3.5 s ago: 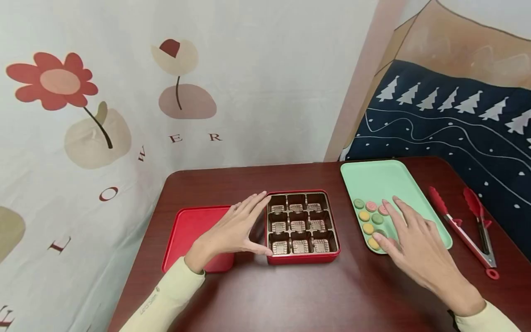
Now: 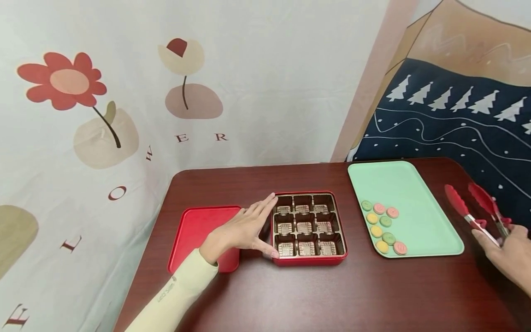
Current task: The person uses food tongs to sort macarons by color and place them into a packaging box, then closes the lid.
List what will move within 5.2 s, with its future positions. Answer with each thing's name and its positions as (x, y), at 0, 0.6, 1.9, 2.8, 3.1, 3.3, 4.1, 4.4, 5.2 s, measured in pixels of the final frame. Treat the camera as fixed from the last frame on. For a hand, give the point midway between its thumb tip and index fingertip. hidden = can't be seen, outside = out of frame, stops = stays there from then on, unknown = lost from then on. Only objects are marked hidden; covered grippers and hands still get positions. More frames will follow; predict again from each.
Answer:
red-tipped metal food tongs: (490, 221) (449, 224) (429, 239) (428, 237) (427, 238) (428, 237) (414, 234) (416, 233) (430, 245)
green macaron: (385, 221) (385, 221) (385, 221) (386, 221) (386, 221) (386, 221) hidden hidden (433, 201)
right hand: (489, 228) (452, 228) (436, 249) (435, 246) (433, 246) (434, 245) (421, 245) (424, 245) (440, 255)

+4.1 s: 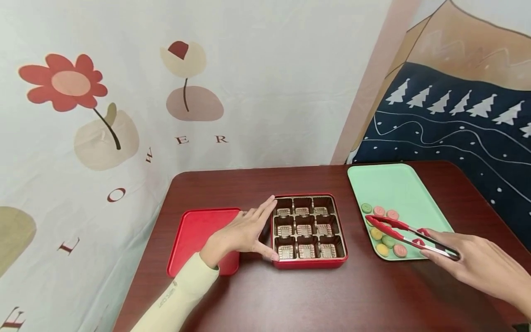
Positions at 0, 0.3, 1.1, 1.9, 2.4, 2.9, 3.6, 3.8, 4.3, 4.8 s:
red-tipped metal food tongs: (415, 236) (418, 236) (432, 248) (433, 251) (429, 245) (412, 244) (388, 252) (384, 254) (380, 252) (377, 251)
green macaron: (388, 242) (388, 242) (388, 242) (388, 238) (380, 229) (361, 229) (338, 240) (335, 243) stops
right hand: (421, 247) (424, 247) (440, 258) (441, 260) (438, 255) (418, 254) (391, 263) (385, 264) (381, 263) (377, 261)

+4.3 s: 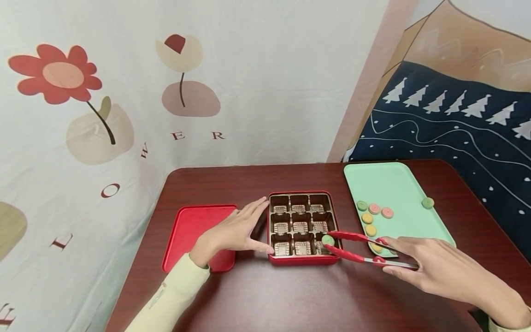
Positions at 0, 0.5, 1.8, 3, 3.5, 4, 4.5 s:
red-tipped metal food tongs: (375, 250) (373, 248) (401, 237) (469, 224) (464, 225) (462, 223) (458, 222)
right hand: (376, 260) (372, 259) (405, 245) (465, 231) stops

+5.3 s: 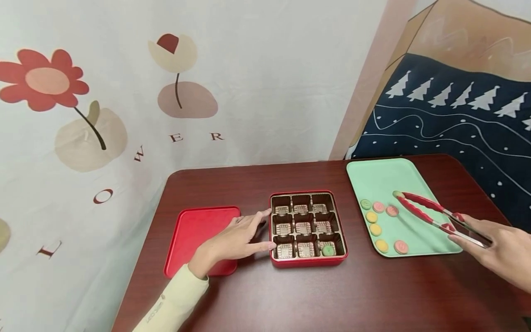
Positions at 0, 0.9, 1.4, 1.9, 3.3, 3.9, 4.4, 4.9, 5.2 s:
red-tipped metal food tongs: (446, 219) (403, 231) (387, 236) (377, 237) (377, 235) (399, 225) (406, 220) (404, 215) (404, 215)
green macaron: (398, 195) (350, 210) (336, 217) (328, 221) (324, 228) stops
right hand: (446, 227) (411, 243) (392, 246) (381, 246) (380, 246) (401, 235) (410, 230) (409, 225) (407, 224)

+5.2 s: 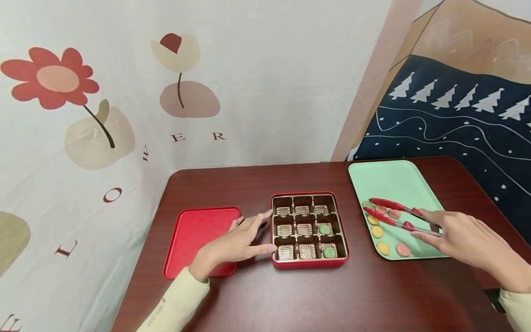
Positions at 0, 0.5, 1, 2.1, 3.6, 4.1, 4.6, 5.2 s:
red-tipped metal food tongs: (407, 218) (405, 213) (403, 210) (404, 208) (398, 204) (392, 203) (383, 204) (375, 207)
green macaron: (368, 205) (368, 205) (368, 205) (368, 200) (360, 195) (350, 196) (342, 197) (334, 201)
right hand: (409, 226) (409, 220) (408, 217) (411, 216) (401, 210) (393, 210) (385, 212) (377, 215)

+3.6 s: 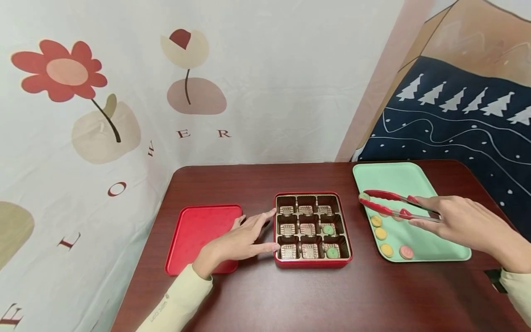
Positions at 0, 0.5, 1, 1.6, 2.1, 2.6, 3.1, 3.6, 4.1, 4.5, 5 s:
red-tipped metal food tongs: (403, 206) (397, 205) (388, 206) (379, 209) (374, 211) (368, 209) (364, 210) (362, 210) (368, 212) (386, 216) (410, 219)
green macaron: (364, 196) (355, 197) (347, 197) (338, 202) (334, 205) (330, 205) (327, 205) (326, 211) stops
right hand: (406, 212) (398, 212) (390, 214) (382, 217) (375, 220) (371, 219) (368, 218) (364, 219) (372, 222) (387, 226) (411, 231)

